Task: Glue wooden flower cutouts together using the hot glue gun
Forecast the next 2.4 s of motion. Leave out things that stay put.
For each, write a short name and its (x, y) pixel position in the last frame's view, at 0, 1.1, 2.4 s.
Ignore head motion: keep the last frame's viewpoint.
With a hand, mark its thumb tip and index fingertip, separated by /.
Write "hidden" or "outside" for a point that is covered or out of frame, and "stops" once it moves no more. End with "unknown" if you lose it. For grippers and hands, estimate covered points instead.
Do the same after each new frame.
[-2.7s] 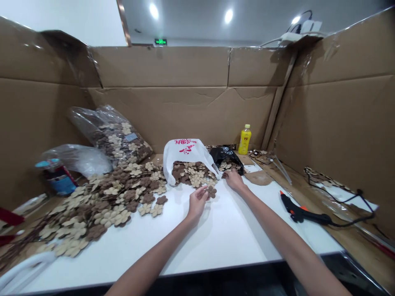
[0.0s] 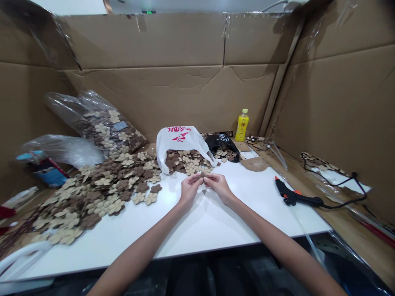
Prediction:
brown wooden flower cutout: (202, 177) (204, 177) (203, 197)
left hand: (204, 179)/(202, 175) (207, 184)/(199, 171) (207, 197)/(211, 193)
right hand: (204, 179)/(202, 177) (207, 176)/(206, 176) (169, 169)/(166, 169)

